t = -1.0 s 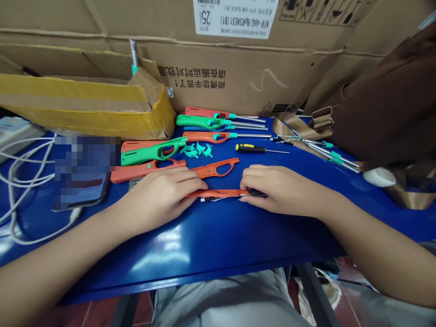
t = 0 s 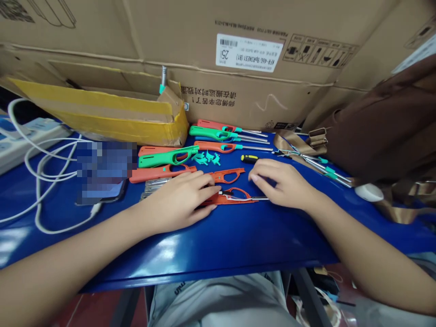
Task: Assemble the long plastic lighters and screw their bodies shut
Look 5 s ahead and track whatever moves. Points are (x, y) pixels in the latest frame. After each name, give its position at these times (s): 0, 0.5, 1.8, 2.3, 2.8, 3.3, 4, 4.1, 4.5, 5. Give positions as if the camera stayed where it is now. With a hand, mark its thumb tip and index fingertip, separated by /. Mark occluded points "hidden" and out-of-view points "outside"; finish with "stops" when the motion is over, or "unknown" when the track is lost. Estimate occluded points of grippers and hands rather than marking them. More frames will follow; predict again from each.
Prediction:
orange lighter body half with metal nozzle and white wires: (226, 199) (226, 201) (219, 200) (219, 200) (219, 200) (226, 200) (232, 199) (233, 200) stops
teal plastic trigger: hidden hidden (228, 202) (236, 196) (230, 189) (231, 188) (238, 186) stops
left hand: (213, 205)/(219, 193) (216, 206)/(219, 198) (225, 198)/(224, 201) (231, 217)/(230, 194) (223, 198)/(224, 198) (221, 200)/(223, 194) (225, 201)/(233, 197) (228, 201)/(234, 197) (232, 197)/(233, 199) (230, 200)/(232, 202)
right hand: (252, 179)/(253, 184) (218, 165)/(225, 165) (229, 209)/(227, 202) (238, 203)/(235, 201) (236, 193)/(236, 191) (247, 192)/(242, 195) (251, 189)/(249, 195) (251, 188)/(249, 194) (246, 188)/(248, 195) (244, 187)/(247, 190)

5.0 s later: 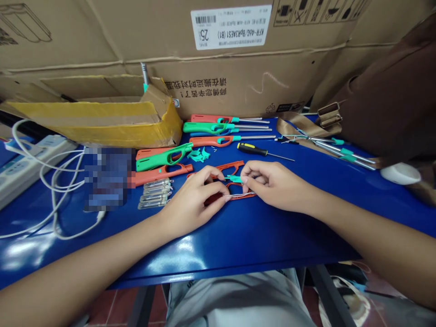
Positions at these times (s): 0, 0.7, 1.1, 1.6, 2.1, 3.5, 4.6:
orange lighter body half with metal nozzle and white wires: (232, 196) (232, 196) (232, 197) (233, 197) (232, 197) (222, 199) (221, 200)
teal plastic trigger: (235, 179) (235, 178) (234, 179) (233, 181) (233, 181) (232, 194) (229, 193)
left hand: (226, 197)/(229, 199) (226, 194)/(228, 198) (226, 194)/(228, 198) (227, 196)/(230, 195) (227, 204)/(228, 204) (217, 195)/(218, 195) (218, 195)/(220, 195)
right hand: (240, 182)/(244, 185) (239, 182)/(243, 185) (238, 182)/(244, 185) (239, 186)/(243, 187) (240, 187)/(243, 188) (244, 193)/(246, 201) (241, 195)/(242, 204)

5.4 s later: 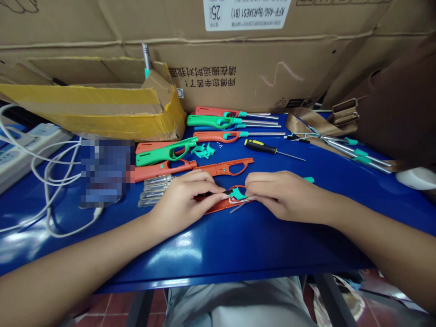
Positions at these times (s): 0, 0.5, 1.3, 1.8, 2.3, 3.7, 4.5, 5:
left hand: (226, 196)/(228, 197) (226, 197)/(227, 196) (229, 213)/(232, 196) (227, 210)/(234, 194) (227, 207)/(235, 192) (228, 203)/(237, 189) (227, 203)/(237, 192) (226, 205)/(230, 192)

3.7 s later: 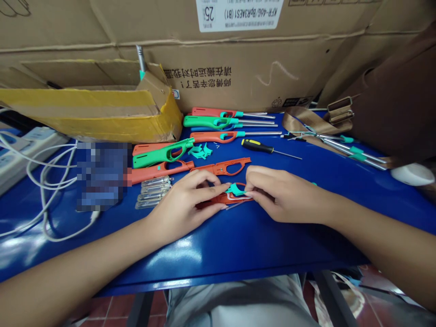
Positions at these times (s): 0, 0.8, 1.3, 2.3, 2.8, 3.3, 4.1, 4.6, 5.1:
teal plastic trigger: (236, 190) (236, 192) (236, 191) (235, 193) (235, 194) (234, 196) (235, 197) (235, 198) (238, 199)
left hand: (225, 203)/(234, 189) (224, 203)/(234, 192) (223, 205)/(227, 192) (222, 206)/(227, 197) (224, 205)/(227, 197) (224, 206)/(233, 193) (221, 209)/(238, 188) (223, 209)/(238, 192) (224, 209)/(239, 196)
right hand: (249, 193)/(254, 199) (249, 196)/(252, 202) (250, 193)/(255, 200) (249, 197)/(251, 205) (248, 199)/(252, 208) (244, 202)/(246, 201) (247, 200)/(247, 202) (244, 201)/(247, 205) (242, 201)/(246, 207)

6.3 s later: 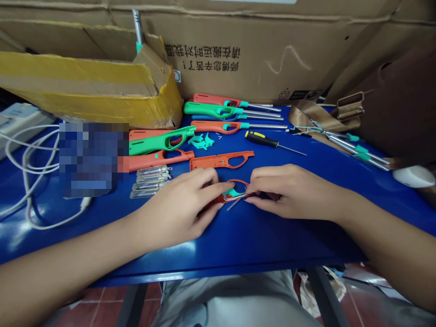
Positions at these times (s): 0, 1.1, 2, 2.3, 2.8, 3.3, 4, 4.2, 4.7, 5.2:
orange lighter body half with metal nozzle and white wires: (226, 197) (232, 192) (232, 193) (232, 192) (231, 190) (224, 194) (223, 196) (229, 194) (233, 187) (235, 185)
clear lighter fuel tank: hidden hidden hidden hidden hidden hidden (194, 203) (211, 205) (221, 192) (221, 193)
left hand: (219, 201)/(237, 186) (224, 201)/(234, 194) (224, 203)/(235, 197) (224, 203)/(235, 198) (226, 205)/(232, 199) unknown
right hand: (251, 200)/(249, 201) (242, 196)/(241, 191) (252, 190)/(246, 194) (252, 188)/(250, 192) (241, 197)/(240, 194) (244, 195)/(243, 195) (243, 197)/(242, 199) (245, 195)/(247, 198) (242, 191)/(237, 194) (242, 193)/(233, 196)

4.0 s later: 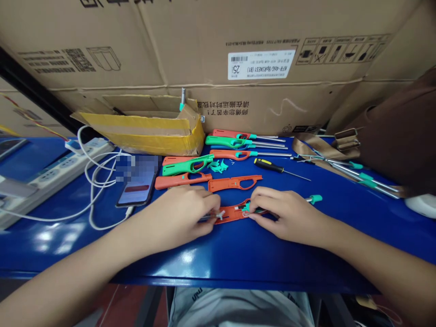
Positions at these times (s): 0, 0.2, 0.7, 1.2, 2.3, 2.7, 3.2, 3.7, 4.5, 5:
orange lighter body half with metal nozzle and white wires: (236, 213) (241, 211) (245, 205) stops
clear lighter fuel tank: (213, 216) (226, 219) (234, 209) (235, 209) stops
left hand: (210, 218)/(212, 219) (230, 223)/(234, 221) (233, 213)/(237, 212) (235, 214)/(239, 210) (236, 216)/(240, 213) stops
right hand: (253, 214)/(253, 216) (254, 213)/(256, 215) (252, 208)/(248, 211) (252, 210)/(244, 213) stops

